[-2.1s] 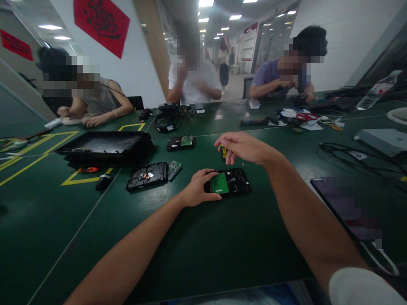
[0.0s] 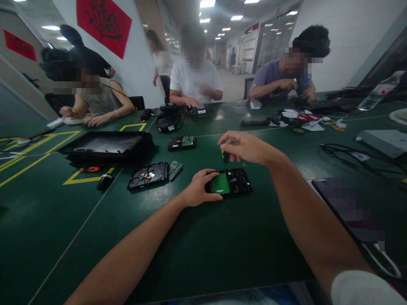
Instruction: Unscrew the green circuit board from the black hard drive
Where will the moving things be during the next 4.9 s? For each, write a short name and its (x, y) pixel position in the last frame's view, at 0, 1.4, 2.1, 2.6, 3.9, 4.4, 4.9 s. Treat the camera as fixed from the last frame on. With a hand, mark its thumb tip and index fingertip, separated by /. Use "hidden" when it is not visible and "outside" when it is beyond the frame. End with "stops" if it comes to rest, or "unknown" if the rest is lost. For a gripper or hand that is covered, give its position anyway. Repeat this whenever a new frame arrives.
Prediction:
yellow and black screwdriver: (225, 155) (238, 138) (247, 145) (246, 156) (252, 162) (250, 162) (253, 160)
right hand: (220, 148)/(220, 148) (226, 146)/(231, 137) (247, 151)/(242, 148) (242, 165)/(246, 164) (245, 165)/(246, 163) (245, 162)/(245, 163) (249, 161)/(248, 160)

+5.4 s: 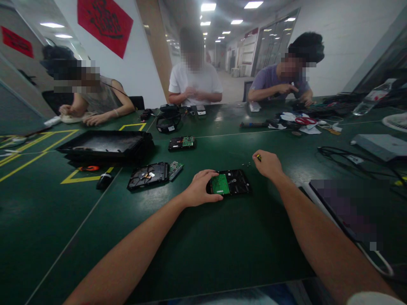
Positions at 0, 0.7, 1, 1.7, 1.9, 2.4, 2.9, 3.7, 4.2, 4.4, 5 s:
yellow and black screwdriver: (259, 158) (247, 164) (258, 158) (259, 159) (257, 160) (256, 158) (262, 159) (264, 158) (263, 160) (262, 160) (257, 160)
right hand: (254, 157)/(253, 157) (242, 163)/(243, 164) (255, 159)/(256, 159) (254, 159)/(254, 159) (252, 160)/(252, 159) (253, 158)/(253, 158) (257, 161)/(257, 161) (261, 158)/(261, 157) (259, 162)/(258, 162) (258, 162)/(257, 162) (252, 160)/(251, 160)

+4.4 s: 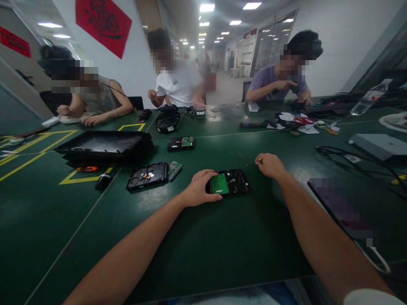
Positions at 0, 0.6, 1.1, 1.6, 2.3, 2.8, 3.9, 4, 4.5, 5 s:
yellow and black screwdriver: (261, 160) (256, 160) (247, 162) (237, 167) (224, 179) (227, 174) (228, 160) stops
right hand: (257, 162)/(256, 162) (251, 160)/(250, 160) (244, 164)/(242, 163) (230, 169)/(231, 168) (218, 178)/(219, 178) (222, 173)/(222, 174) (224, 167)/(229, 148) stops

